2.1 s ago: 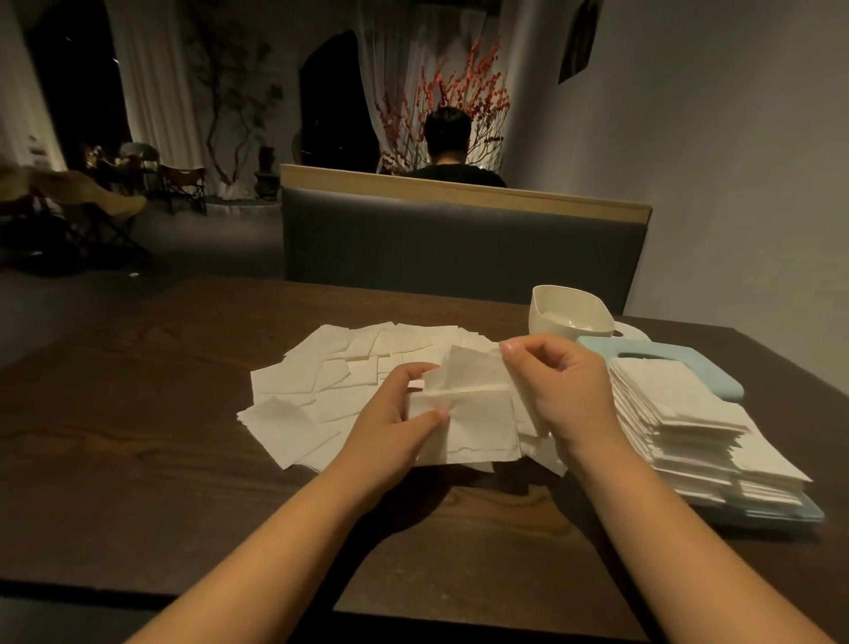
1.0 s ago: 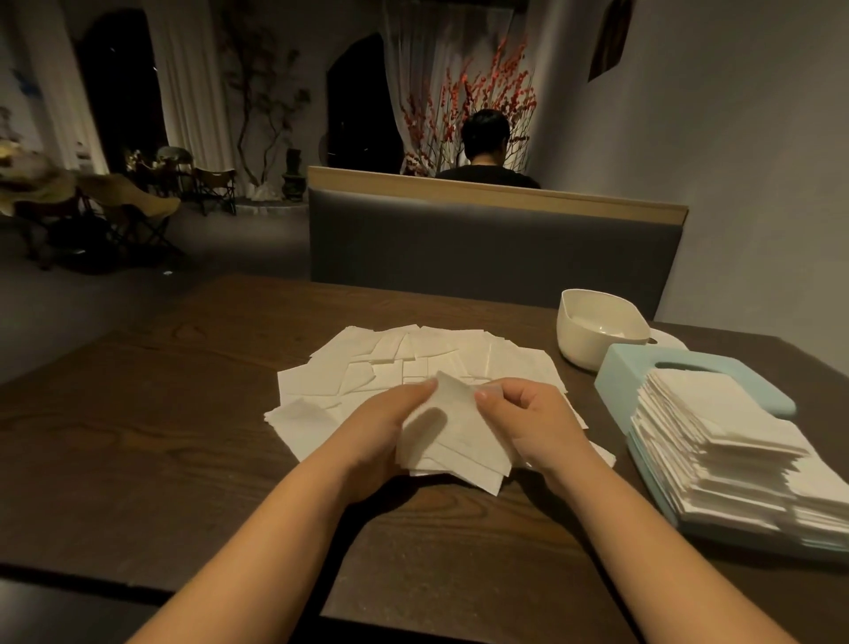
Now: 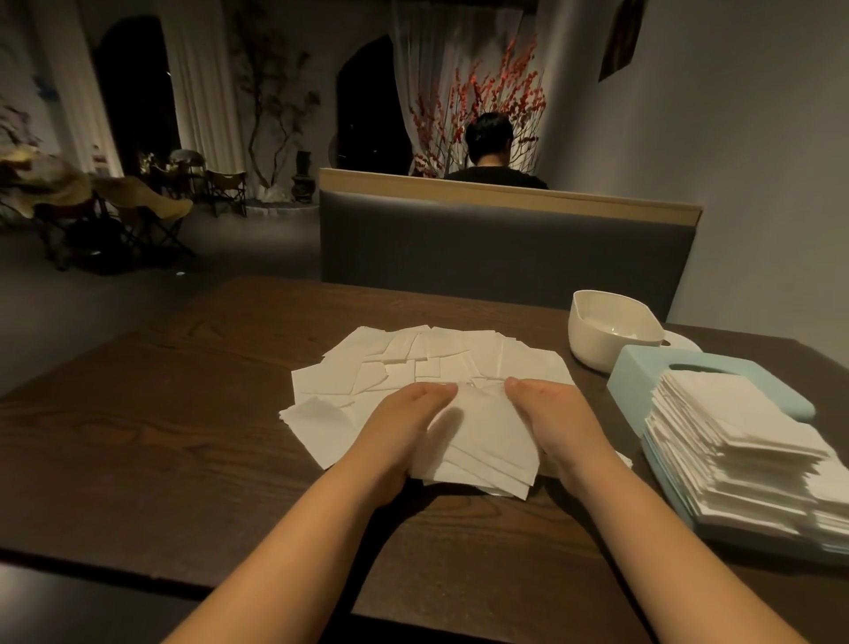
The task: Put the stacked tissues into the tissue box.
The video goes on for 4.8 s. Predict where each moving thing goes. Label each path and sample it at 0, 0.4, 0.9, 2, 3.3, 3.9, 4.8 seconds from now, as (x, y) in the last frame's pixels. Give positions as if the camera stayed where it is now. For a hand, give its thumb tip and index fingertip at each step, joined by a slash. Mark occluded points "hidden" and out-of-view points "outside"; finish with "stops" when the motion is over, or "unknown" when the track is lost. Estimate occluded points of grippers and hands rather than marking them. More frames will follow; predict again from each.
first bundle of white tissues: (478, 438) (475, 437) (470, 438) (550, 482) (566, 487) (533, 473) (468, 390)
left hand: (453, 385)/(463, 392) (438, 397)/(447, 400) (477, 379)/(464, 384) (535, 495)/(522, 390) (577, 516)/(555, 387) (504, 441)/(491, 406) (459, 351)/(491, 358)
right hand: (509, 374)/(496, 399) (558, 350)/(538, 365) (504, 383)/(489, 411) (550, 501)/(558, 447) (545, 508)/(552, 426) (558, 487)/(558, 472) (473, 419)/(455, 389)

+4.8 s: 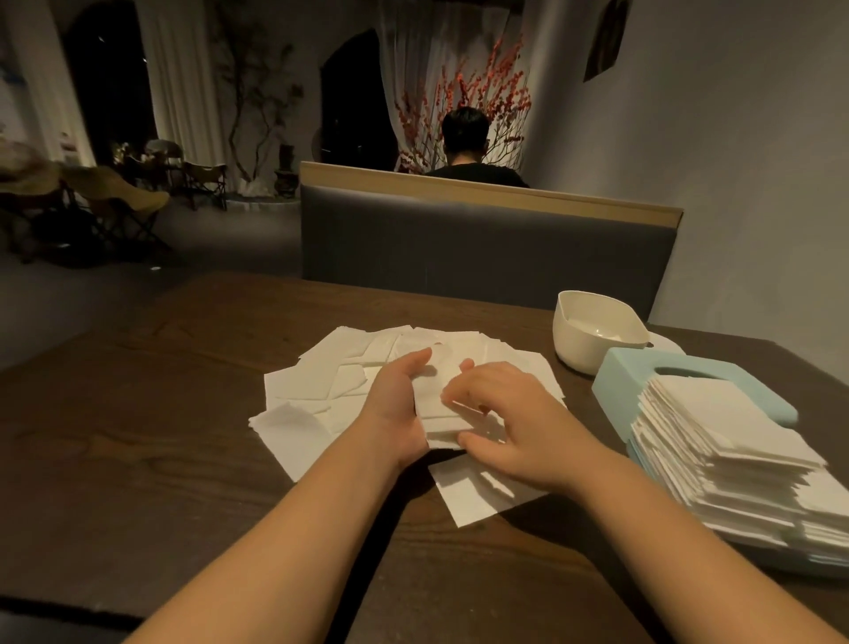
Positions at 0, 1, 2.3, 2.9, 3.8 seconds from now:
first bundle of white tissues: (448, 398) (435, 396) (484, 437) (534, 439) outside
left hand: (439, 356)/(473, 365) (414, 342)/(446, 351) (482, 362)/(499, 385) (541, 391)/(552, 394) outside
right hand: (454, 429)/(435, 397) (464, 441)/(448, 405) (483, 475)/(479, 464) (537, 478)/(534, 476) outside/(843, 328)

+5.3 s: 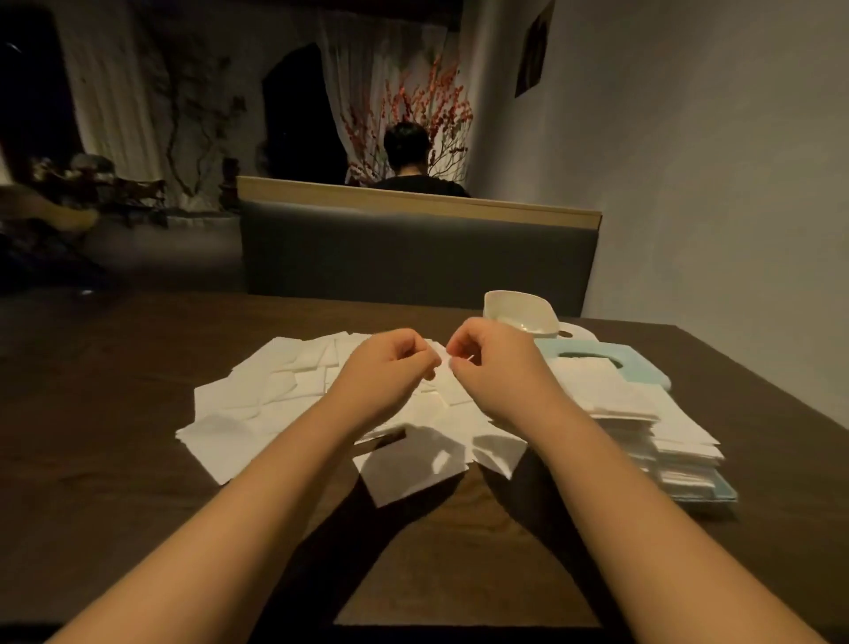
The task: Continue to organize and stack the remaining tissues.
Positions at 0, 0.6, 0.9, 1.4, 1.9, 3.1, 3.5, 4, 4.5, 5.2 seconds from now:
second bundle of white tissues: hidden (403, 451) (366, 372) (352, 388) (353, 392) (375, 412) (366, 393) (378, 385) (300, 356) (326, 369)
left hand: (433, 352)/(438, 365) (399, 449)/(392, 448) (362, 364)/(359, 361) (354, 376)/(365, 365) (352, 368)/(345, 373) (372, 358)/(388, 374) (366, 381)/(372, 377) (364, 354)/(373, 366) (285, 349)/(291, 349) (310, 355)/(315, 355)
right hand: (451, 357)/(442, 348) (430, 436)/(456, 412) (434, 380)/(450, 395) (418, 437)/(441, 406) (415, 417)/(429, 404) (389, 391)/(378, 363) (390, 396)/(402, 363) (376, 364)/(391, 336) (410, 365)/(392, 334) (409, 378)/(400, 366)

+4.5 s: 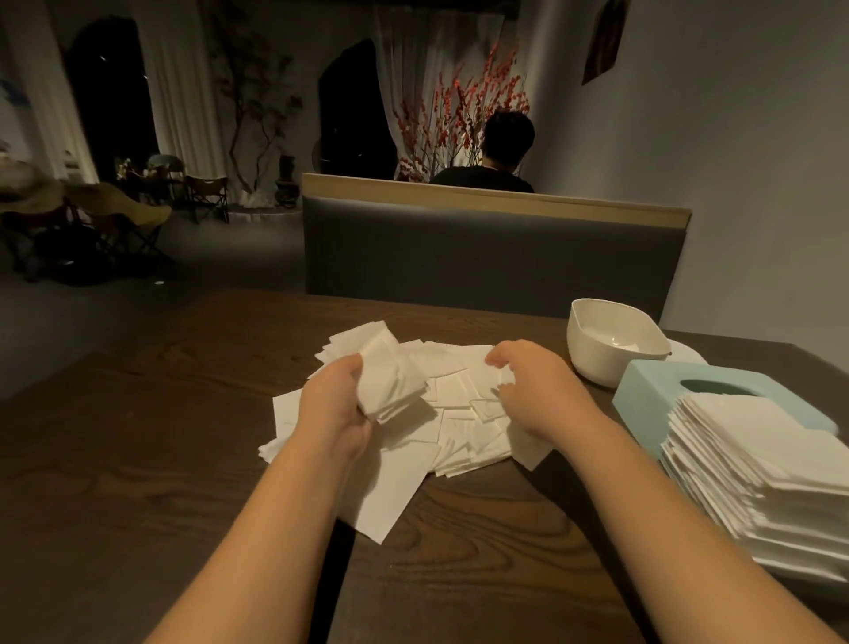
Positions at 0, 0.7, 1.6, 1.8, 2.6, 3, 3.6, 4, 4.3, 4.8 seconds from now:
second bundle of white tissues: (385, 372) (412, 387) (462, 422) (462, 453) (451, 446) (427, 412) (460, 450) (456, 436) (458, 437) (446, 414)
left hand: (369, 363)/(375, 363) (395, 371)/(402, 371) (427, 396)/(442, 401) (451, 407)/(466, 427) (432, 422)/(441, 427) (412, 396)/(425, 401) (470, 406)/(488, 417) (452, 409)/(465, 411) (468, 412)/(476, 406) (438, 405)/(451, 406)
right hand: (506, 387)/(484, 350) (503, 402)/(490, 386) (480, 414)/(464, 390) (493, 422)/(478, 401) (497, 403)/(504, 406) (515, 357)/(513, 361) (461, 385)/(459, 373) (499, 341)/(492, 347) (470, 363)/(457, 360) (533, 328)/(524, 331)

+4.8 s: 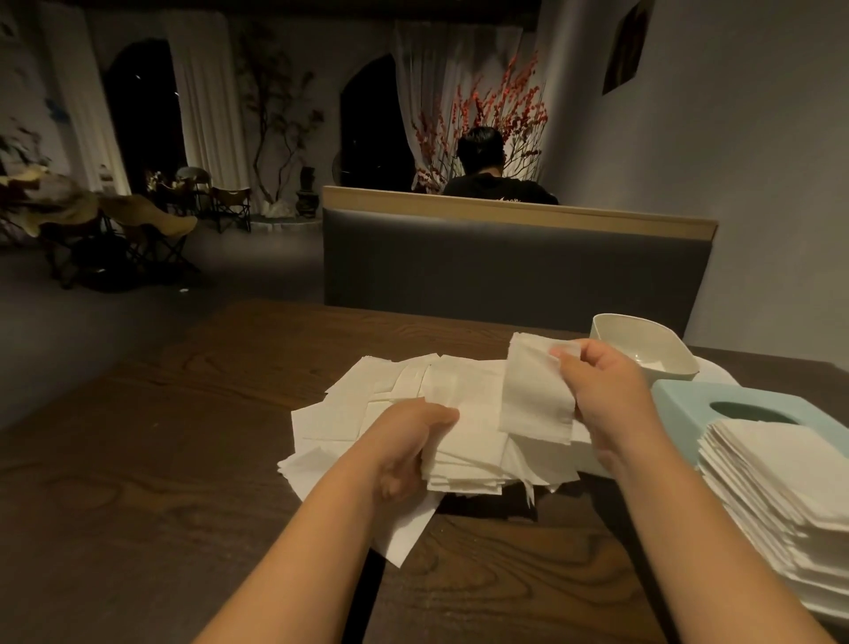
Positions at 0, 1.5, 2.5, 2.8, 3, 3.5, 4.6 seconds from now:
second bundle of white tissues: (464, 432) (436, 397) (483, 433) (477, 424) (460, 419) (484, 428) (557, 506)
left hand: (457, 422)/(469, 423) (419, 384)/(427, 388) (480, 406)/(489, 409) (466, 402)/(472, 400) (447, 395)/(459, 397) (476, 395)/(482, 397) (539, 495)/(527, 418)
right hand: (554, 346)/(545, 349) (512, 459)/(503, 446) (507, 391)/(516, 370) (509, 407)/(507, 402) (539, 382)/(533, 387) (490, 390)/(487, 397) (575, 514)/(578, 462)

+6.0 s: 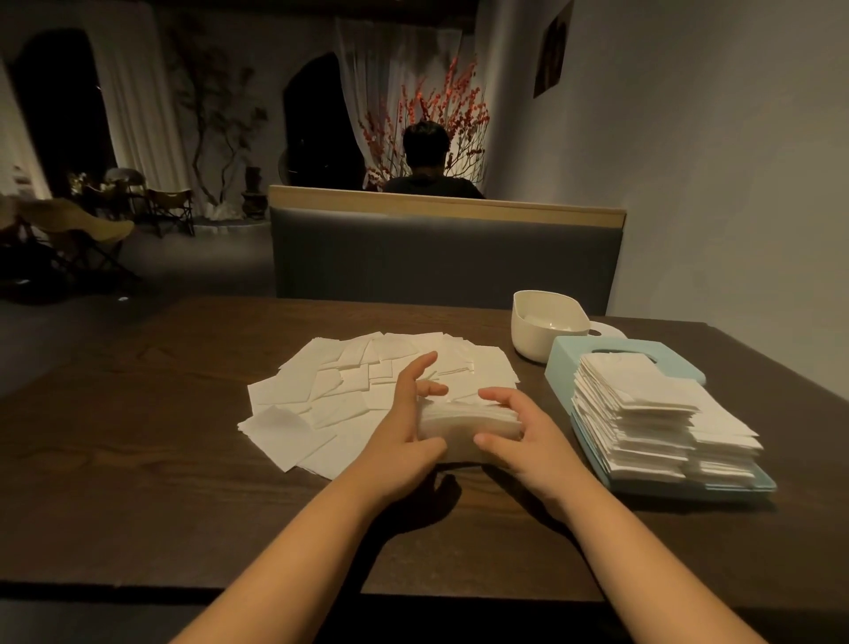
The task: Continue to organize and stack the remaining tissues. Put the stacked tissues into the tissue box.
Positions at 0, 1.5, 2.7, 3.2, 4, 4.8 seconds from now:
second bundle of white tissues: (467, 430) (475, 426) (447, 426) (445, 393) (738, 348) (697, 401)
left hand: (451, 439)/(441, 353) (453, 368)/(466, 390) (463, 389)/(469, 398) (447, 357)/(451, 364) (594, 309)/(587, 307) (597, 332)/(594, 349)
right hand: (475, 434)/(474, 390) (463, 402)/(455, 401) (462, 375)/(459, 364) (465, 360)/(466, 366) (739, 331)/(737, 335) (726, 321)/(711, 351)

